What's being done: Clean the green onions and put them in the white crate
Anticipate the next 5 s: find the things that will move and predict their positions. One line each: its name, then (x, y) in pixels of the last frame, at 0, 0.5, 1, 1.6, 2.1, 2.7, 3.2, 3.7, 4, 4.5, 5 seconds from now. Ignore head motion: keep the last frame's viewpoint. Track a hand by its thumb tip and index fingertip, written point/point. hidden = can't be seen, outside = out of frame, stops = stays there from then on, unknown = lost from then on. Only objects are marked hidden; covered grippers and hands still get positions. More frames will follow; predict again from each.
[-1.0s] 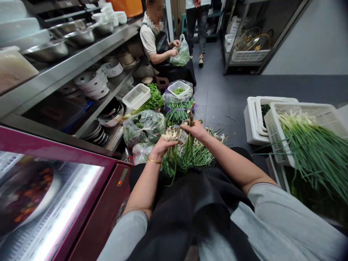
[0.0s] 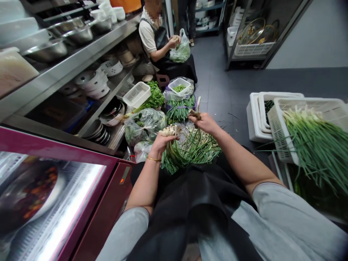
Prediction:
few unpeeled green onions: (197, 125) (197, 126) (202, 124) (209, 121) (212, 117) (197, 122) (194, 124) (182, 126) (182, 127) (178, 127) (180, 130)
left hand: (178, 137)/(176, 135) (173, 135)/(172, 134) (185, 135)/(179, 134) (183, 143)/(177, 140) (181, 135)/(179, 133) (173, 136)/(172, 134) (182, 135)/(180, 133) (182, 134)/(178, 132) (182, 134)/(179, 131) (181, 135)/(180, 132) (183, 139)/(181, 135)

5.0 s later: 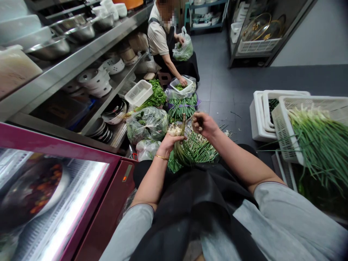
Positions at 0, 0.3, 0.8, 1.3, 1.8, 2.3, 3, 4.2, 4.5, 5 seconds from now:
left hand: (186, 138)/(184, 134) (186, 138)/(183, 135) (188, 139)/(185, 137) (186, 141)/(183, 138) (186, 137)/(184, 132) (184, 133)/(180, 130) (181, 131)/(177, 128) (184, 138)/(181, 133) (183, 140)/(181, 135) (181, 146)/(177, 142)
right hand: (192, 114)/(195, 120) (211, 99)/(209, 111) (191, 113)/(197, 119) (206, 116)/(209, 121) (187, 121)/(191, 122) (181, 118)/(183, 118) (181, 136)/(184, 139) (185, 131)/(189, 133) (182, 134)/(188, 136) (229, 78)/(225, 100)

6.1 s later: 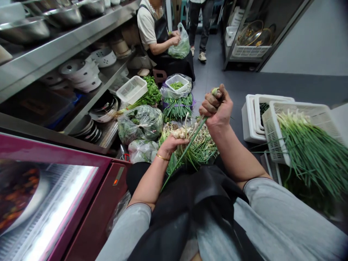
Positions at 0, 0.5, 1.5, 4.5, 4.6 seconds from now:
bunch of peeled green onions: (181, 144) (170, 145) (168, 148) (171, 140) (171, 140)
left hand: (190, 143)/(186, 138) (178, 136)/(175, 135) (177, 140)/(173, 139) (168, 132)/(166, 134) (166, 133)/(164, 136)
right hand: (228, 75)/(224, 97) (201, 109)/(203, 119) (192, 122)/(191, 118) (214, 132)/(214, 133) (214, 132)/(214, 133)

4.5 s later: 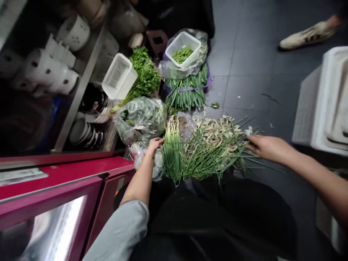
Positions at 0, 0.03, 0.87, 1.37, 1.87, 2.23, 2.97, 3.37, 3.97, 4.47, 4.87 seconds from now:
bunch of peeled green onions: (173, 147) (173, 147) (179, 143) (176, 144) (175, 144) (175, 145) (161, 184) stops
bunch of unpeeled green onions: hidden hidden (196, 151) (198, 149) (199, 147) (198, 148) (194, 168) (194, 180) (185, 161) (221, 153) (239, 144)
left hand: (167, 138)/(165, 140) (166, 139)/(164, 141) (177, 137)/(173, 135) (169, 135)/(168, 133) unknown
right hand: (236, 144)/(237, 143) (236, 144)/(237, 143) (207, 147)/(205, 148) (206, 146)/(205, 147) (206, 147)/(206, 147) (207, 145)/(207, 145) (186, 150)/(191, 150) (186, 168)/(192, 157) (178, 161)/(178, 156) (204, 142)/(208, 136) (225, 130)/(232, 125)

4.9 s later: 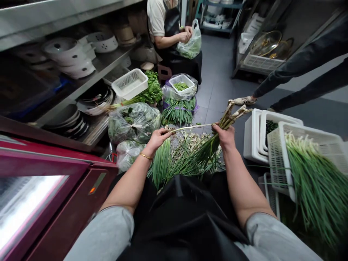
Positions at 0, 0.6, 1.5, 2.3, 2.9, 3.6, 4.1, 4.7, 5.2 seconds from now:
bunch of unpeeled green onions: (219, 133) (209, 135) (193, 139) (185, 141) (207, 145) (201, 140) (189, 139) (193, 142) (187, 142)
small bunch of peeled green onions: (166, 134) (162, 141) (174, 139) (167, 134) (148, 131) (163, 134) (170, 144) (171, 141) (166, 139)
left hand: (172, 133)/(172, 134) (166, 128)/(167, 130) (181, 140)/(179, 140) (178, 136)/(175, 137) (153, 132)/(152, 133) (173, 128)/(175, 132) (183, 146)/(182, 143) (183, 139)/(179, 141) (180, 136)/(174, 137)
right hand: (213, 124)/(215, 124) (201, 130)/(203, 127) (188, 131)/(189, 129) (176, 142)/(180, 140) (200, 150)/(202, 146) (193, 137)/(190, 133) (184, 135)/(181, 129) (185, 136)/(186, 133) (178, 138)/(181, 135)

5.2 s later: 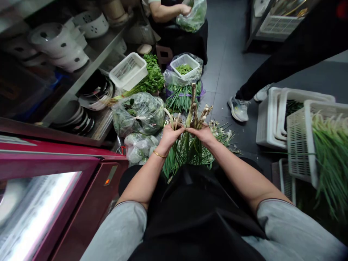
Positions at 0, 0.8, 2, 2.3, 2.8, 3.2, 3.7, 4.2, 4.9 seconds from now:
bunch of unpeeled green onions: (196, 132) (197, 132) (211, 130) (188, 136) (221, 129) (219, 128) (199, 132) (208, 126) (206, 128)
small bunch of peeled green onions: (173, 130) (172, 130) (158, 130) (169, 130) (162, 134) (164, 129) (177, 136) (174, 134) (157, 126)
left hand: (188, 126)/(182, 128) (185, 129)/(181, 128) (167, 121)/(164, 124) (181, 125)/(175, 125) (171, 138)/(169, 138) (170, 128)/(169, 131) (190, 136)/(188, 137) (185, 134)/(186, 132) (166, 121)/(169, 128)
right hand: (186, 128)/(189, 125) (187, 130)/(188, 128) (208, 126)/(207, 127) (178, 135)/(182, 132) (212, 123)/(216, 124) (211, 121)/(215, 120) (186, 129)/(191, 132) (196, 118)/(197, 119) (197, 120)/(193, 119)

